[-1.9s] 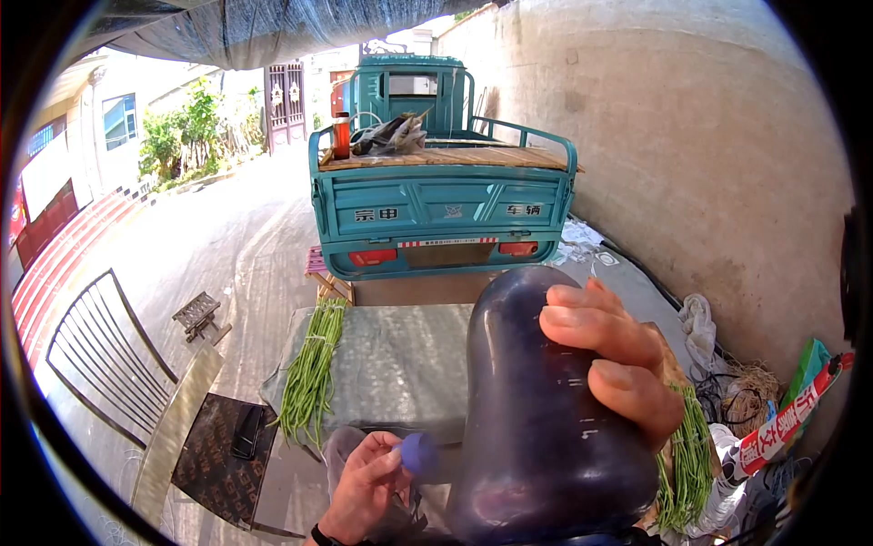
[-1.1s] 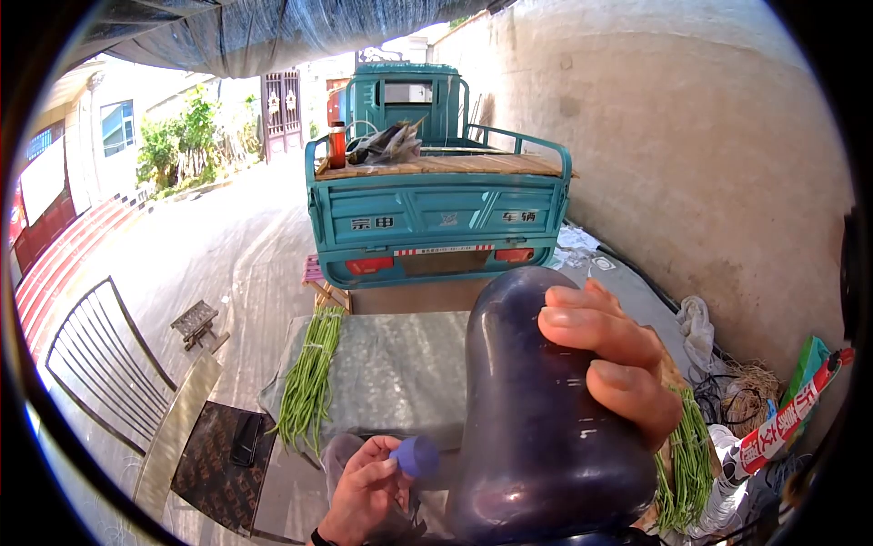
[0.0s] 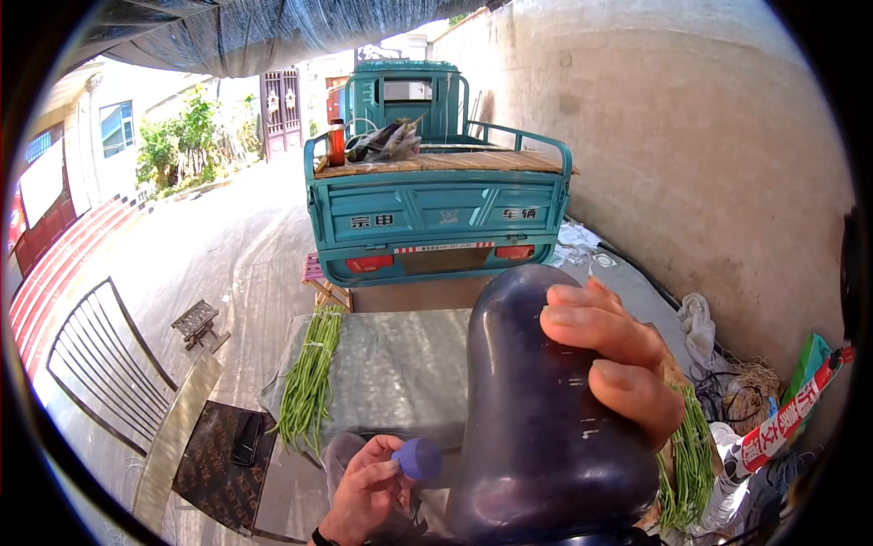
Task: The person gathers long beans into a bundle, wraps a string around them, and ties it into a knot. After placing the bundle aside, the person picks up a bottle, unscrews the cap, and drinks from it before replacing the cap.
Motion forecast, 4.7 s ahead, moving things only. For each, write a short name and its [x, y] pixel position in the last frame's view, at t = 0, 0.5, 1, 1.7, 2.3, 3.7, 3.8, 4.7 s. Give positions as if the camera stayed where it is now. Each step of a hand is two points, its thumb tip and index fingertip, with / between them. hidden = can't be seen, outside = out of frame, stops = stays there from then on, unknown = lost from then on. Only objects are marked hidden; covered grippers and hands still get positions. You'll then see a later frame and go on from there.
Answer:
dark blue water bottle: [546, 414] [549, 414] [538, 419] [482, 384] [470, 408] [463, 447] stops
blue bottle cap: [419, 457] [420, 457] [422, 462] [348, 429] [368, 416] [440, 433] stops
left hand: [396, 457]/[401, 445] [398, 464]/[400, 443] [397, 456]/[407, 441] [310, 421]/[340, 415] [331, 405]/[359, 406] [434, 451]/[435, 416] [436, 449]/[438, 417] [433, 449]/[429, 417]
right hand: [533, 428]/[578, 391] [528, 424]/[579, 392] [512, 431]/[560, 390] [455, 439]/[481, 362] [460, 440]/[467, 389] [446, 477]/[458, 419] [446, 477]/[458, 419] [445, 484]/[457, 424]

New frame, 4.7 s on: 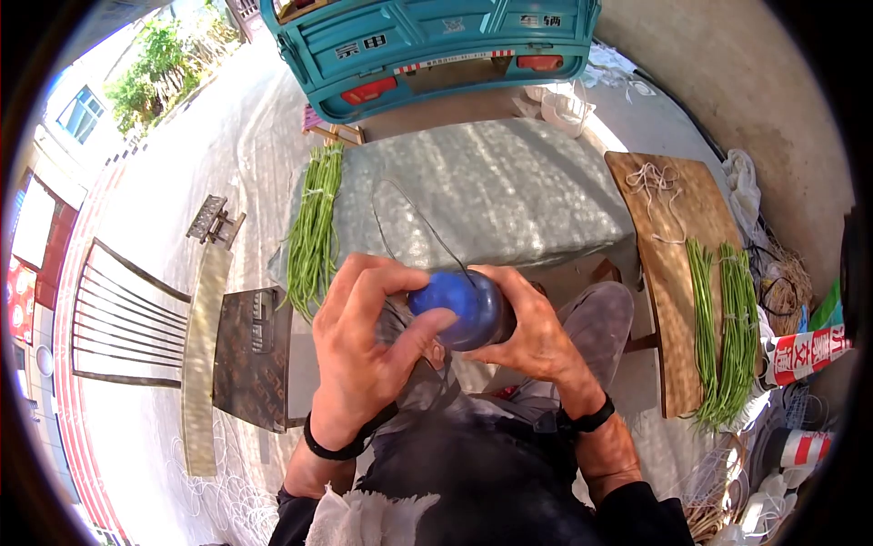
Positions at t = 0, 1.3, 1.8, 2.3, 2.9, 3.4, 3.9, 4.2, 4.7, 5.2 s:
dark blue water bottle: [483, 311] [479, 318] [476, 324] [470, 331] [469, 322] [400, 321] [218, 300] [200, 306] [206, 310] [211, 306]
blue bottle cap: [443, 302] [458, 302] [449, 305] [431, 315] [459, 284] [367, 293] [168, 297] [164, 301] [176, 300] [181, 297]
left hand: [434, 317]/[418, 269] [437, 320]/[428, 259] [444, 329]/[429, 271] [432, 330]/[416, 277] [442, 353]/[397, 289] [432, 349]/[373, 282] [228, 296]/[196, 284] [200, 298]/[179, 304] [205, 299]/[187, 309] [212, 296]/[192, 303]
right hand: [465, 355]/[476, 269] [459, 359]/[471, 276] [462, 369]/[466, 288] [459, 376]/[458, 295] [453, 366]/[467, 279] [404, 362]/[408, 269] [463, 324]/[459, 252] [485, 308]/[479, 254] [510, 286]/[502, 249] [569, 265]/[566, 241]

